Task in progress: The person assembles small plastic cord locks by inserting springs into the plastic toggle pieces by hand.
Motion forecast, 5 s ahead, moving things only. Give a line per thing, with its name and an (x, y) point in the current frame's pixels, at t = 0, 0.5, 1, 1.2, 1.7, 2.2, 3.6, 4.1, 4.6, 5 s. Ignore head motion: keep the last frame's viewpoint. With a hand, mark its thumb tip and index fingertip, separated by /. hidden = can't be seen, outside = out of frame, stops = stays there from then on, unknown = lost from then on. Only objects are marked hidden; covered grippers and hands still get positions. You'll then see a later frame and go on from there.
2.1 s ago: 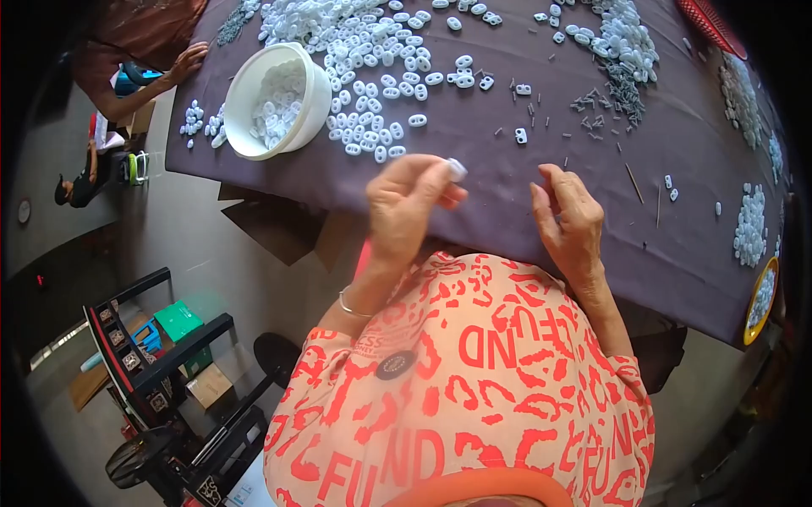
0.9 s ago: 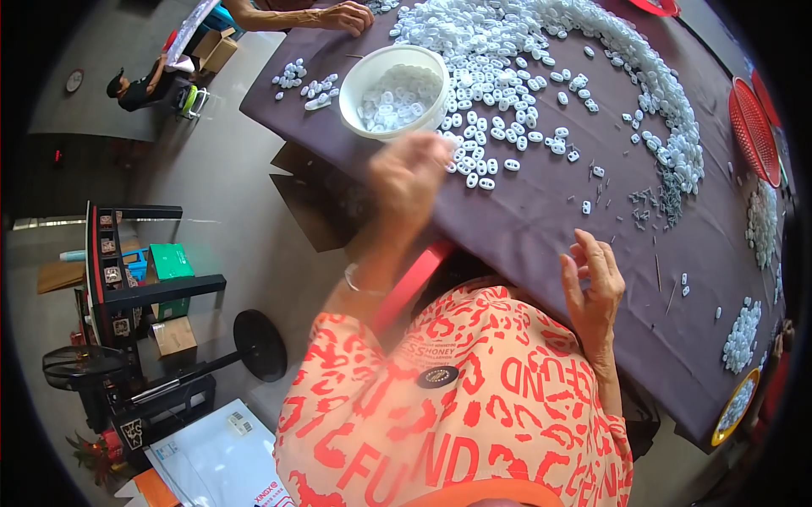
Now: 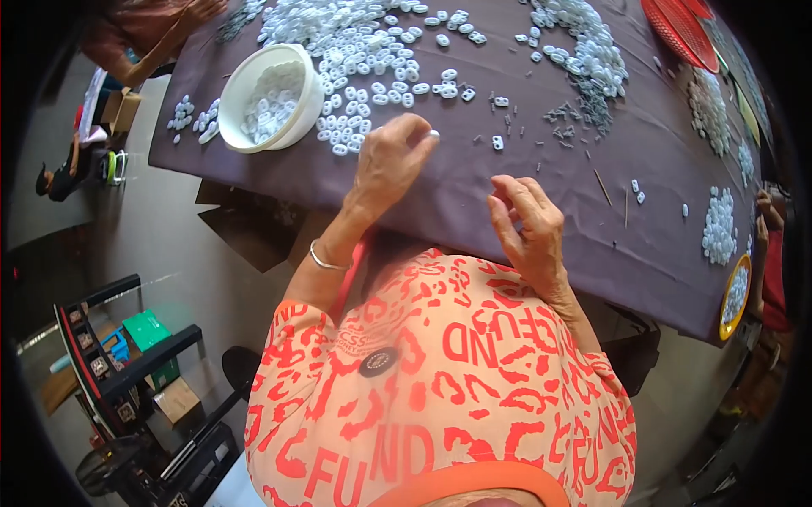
white oval cord lock shell: (434, 133) (467, 166) (465, 156) (464, 157) (455, 147) stops
white cord lock plunger: (497, 142) (497, 142) (498, 146) (499, 148) (553, 178) (538, 181) (499, 195) stops
small metal spring: hidden hidden hidden hidden hidden (494, 161) (489, 193) (491, 186) (491, 190) (492, 195)
left hand: (428, 136)/(422, 132) (461, 172)/(453, 165) (459, 163)/(452, 157) (458, 164)/(452, 157) (462, 148)/(457, 134) (488, 164)/(484, 157) (486, 200)/(482, 180) (485, 185)/(487, 188) (485, 189)/(486, 188) (487, 197)/(489, 195)
right hand: (497, 199)/(496, 180) (511, 161)/(517, 152) (491, 147)/(495, 138) (504, 154)/(505, 143) (554, 183)/(554, 178) (538, 187)/(537, 184) (503, 202)/(499, 201) (504, 188)/(498, 189) (503, 193)/(497, 194) (503, 198)/(496, 199)

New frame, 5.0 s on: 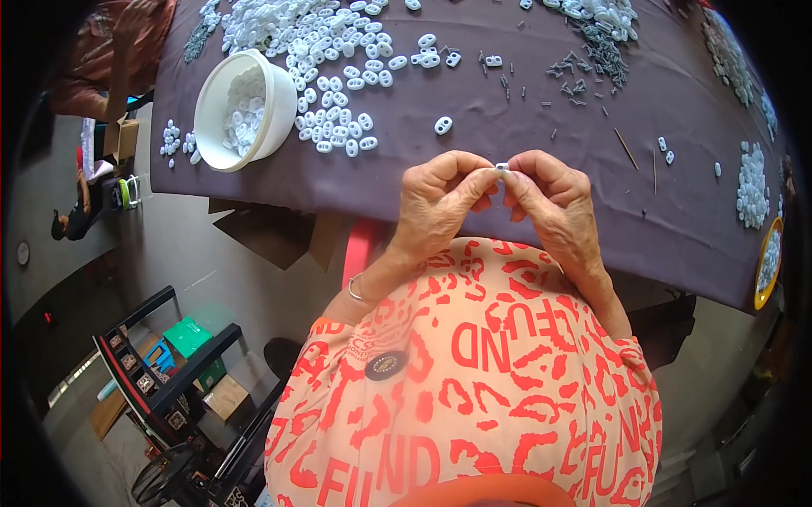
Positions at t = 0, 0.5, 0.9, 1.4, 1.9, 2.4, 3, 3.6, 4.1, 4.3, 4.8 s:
white oval cord lock shell: (443, 125) (443, 125) (452, 128) (493, 171) (486, 185) (488, 186) (484, 186) (488, 190) (487, 185) (487, 177) (491, 175)
white cord lock plunger: (502, 167) (507, 160) (519, 160) (524, 170) (508, 176) (498, 179) (493, 180) (498, 186) (496, 182) (496, 175) (494, 171)
left hand: (490, 175)/(493, 172) (436, 134)/(421, 120) (454, 133)/(444, 121) (470, 162)/(478, 153) (470, 180)/(477, 168) (476, 180)/(481, 171) (475, 186)/(478, 175) (478, 189)/(481, 179) (480, 187)/(482, 179) (478, 180)/(480, 172) (468, 165)/(480, 168)
right hand: (509, 174)/(503, 175) (512, 166)/(506, 166) (524, 166)/(517, 165) (530, 177)/(524, 174) (516, 184)/(511, 181) (508, 185)/(508, 185) (504, 185)/(501, 186) (507, 192)/(503, 192) (504, 190)/(501, 190) (503, 182)/(502, 181) (492, 187)/(499, 165)

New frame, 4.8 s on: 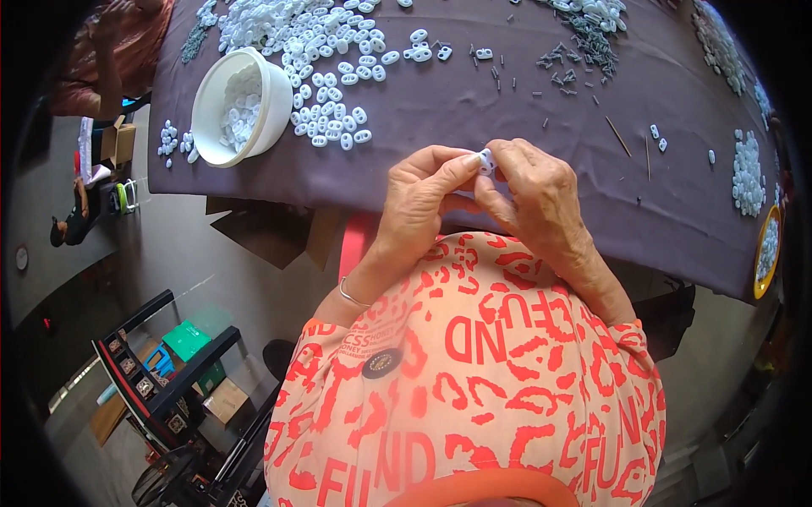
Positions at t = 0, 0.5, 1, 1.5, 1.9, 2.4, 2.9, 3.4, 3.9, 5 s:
white oval cord lock shell: (485, 161) (487, 172) (484, 175) (480, 170) (472, 175) (311, 134) hidden hidden hidden hidden
white cord lock plunger: (488, 160) (489, 171) (487, 174) (482, 169) (411, 151) (318, 135) hidden hidden hidden hidden
white oval cord lock shell: hidden hidden hidden hidden hidden (380, 71) (380, 71) (385, 78) (441, 133) (441, 133)
left hand: (462, 154)/(474, 157) (470, 168)/(479, 171) (471, 175)/(477, 174) (468, 170)/(474, 169) (463, 173)/(470, 175) (298, 132)/(300, 128) (244, 81)/(235, 77) (396, 79)/(386, 70) (417, 50)/(408, 46) (448, 63)/(439, 59)
right hand: (486, 176)/(493, 154) (489, 186)/(500, 175) (486, 188)/(497, 182) (482, 184)/(493, 181) (475, 189)/(484, 188) (550, 145)/(550, 130) (497, 118)/(494, 105) (520, 144)/(519, 133) (520, 146)/(516, 138) (523, 158)/(521, 151)

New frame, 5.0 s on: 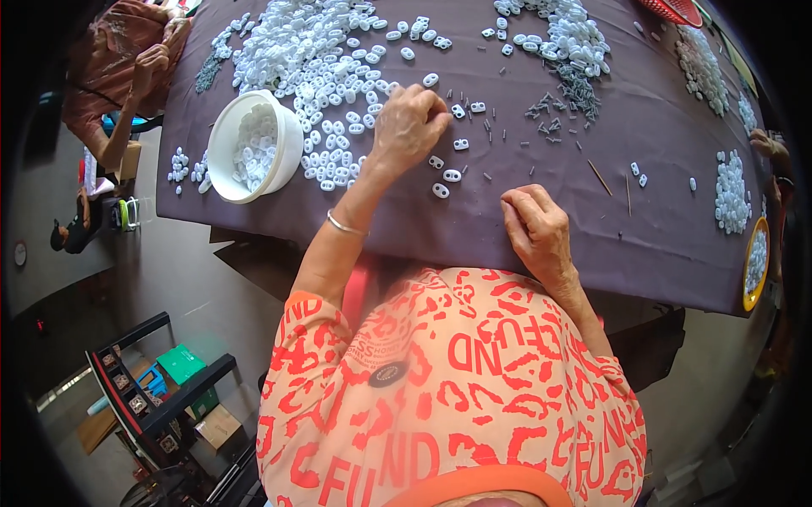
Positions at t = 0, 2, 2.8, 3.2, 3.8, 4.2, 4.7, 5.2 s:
white cord lock plunger: (458, 112) hidden hidden (495, 204) (492, 200) (483, 200) (487, 211) (505, 205)
left hand: (444, 115)/(436, 111) (471, 206)/(471, 199) (479, 230)/(477, 219) (485, 204)/(481, 203) (488, 202)/(482, 203) (481, 204)/(478, 203) (482, 214)/(481, 217) (451, 207)/(444, 203)
right hand: (510, 204)/(509, 198) (495, 198)/(486, 196) (483, 211)/(473, 219) (497, 204)/(489, 207) (495, 209)/(490, 201) (491, 203)/(483, 199) (492, 213)/(487, 211) (508, 208)/(503, 205)

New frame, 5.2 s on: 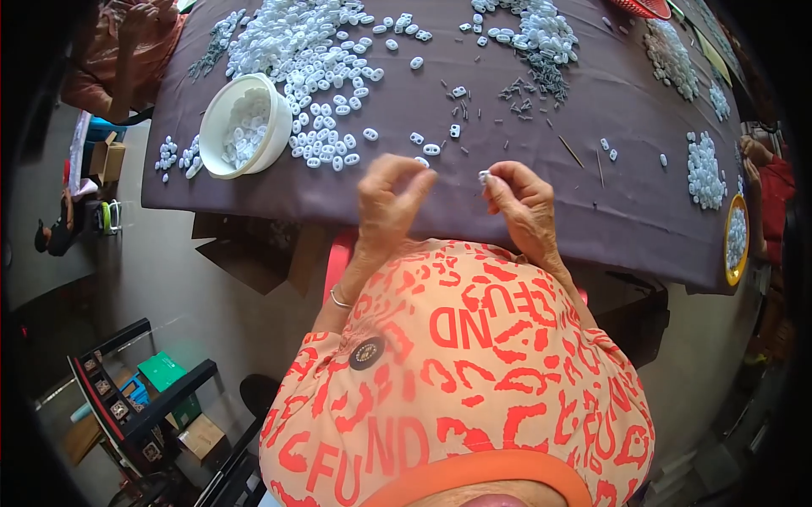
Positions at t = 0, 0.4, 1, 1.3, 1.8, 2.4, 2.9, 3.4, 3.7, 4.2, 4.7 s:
white cord lock plunger: (483, 176) (506, 170) (502, 168) (487, 160) (476, 185) (474, 185) (468, 179) stops
small metal spring: hidden hidden (469, 151) (466, 163) (467, 184) (467, 185) (462, 183) stops
left hand: (432, 180)/(425, 176) (442, 149)/(440, 140) (461, 149)/(458, 144) (454, 163)/(449, 142) (458, 193)/(452, 158) (462, 194)/(456, 165) (456, 181)/(453, 170) (455, 179)/(459, 182) (455, 175)/(460, 178) (458, 177)/(461, 176) (450, 174)/(460, 179)
right hand: (487, 179)/(482, 177) (510, 169)/(506, 169) (507, 167)/(501, 167) (498, 163)/(489, 157) (486, 186)/(484, 183) (484, 185)/(481, 184) (478, 178)/(471, 182) stops

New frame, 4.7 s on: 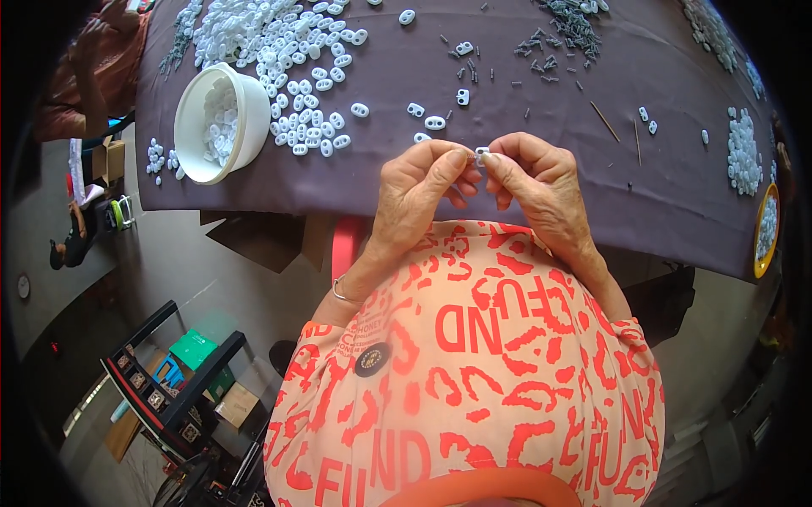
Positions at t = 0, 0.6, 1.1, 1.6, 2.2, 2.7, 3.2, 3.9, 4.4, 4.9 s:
white oval cord lock shell: (435, 123) (435, 123) (435, 123) (440, 124) (465, 156) (468, 171) (467, 178) stops
white cord lock plunger: (482, 155) (485, 162) (479, 163) (490, 160) (504, 156) (495, 167) (489, 174) (483, 181) stops
small metal spring: (475, 157) (478, 164) (473, 165) (480, 162) (489, 158) (482, 172) (478, 178) (475, 186) (474, 184) hidden
left hand: (457, 155)/(470, 157) (471, 163)/(475, 168) (462, 163)/(466, 164) (435, 124)/(431, 112) (452, 152)/(461, 146) (455, 166)/(464, 163) (459, 175)/(465, 172) (454, 182)/(461, 177) (457, 180)/(462, 177) (462, 182)/(466, 179)

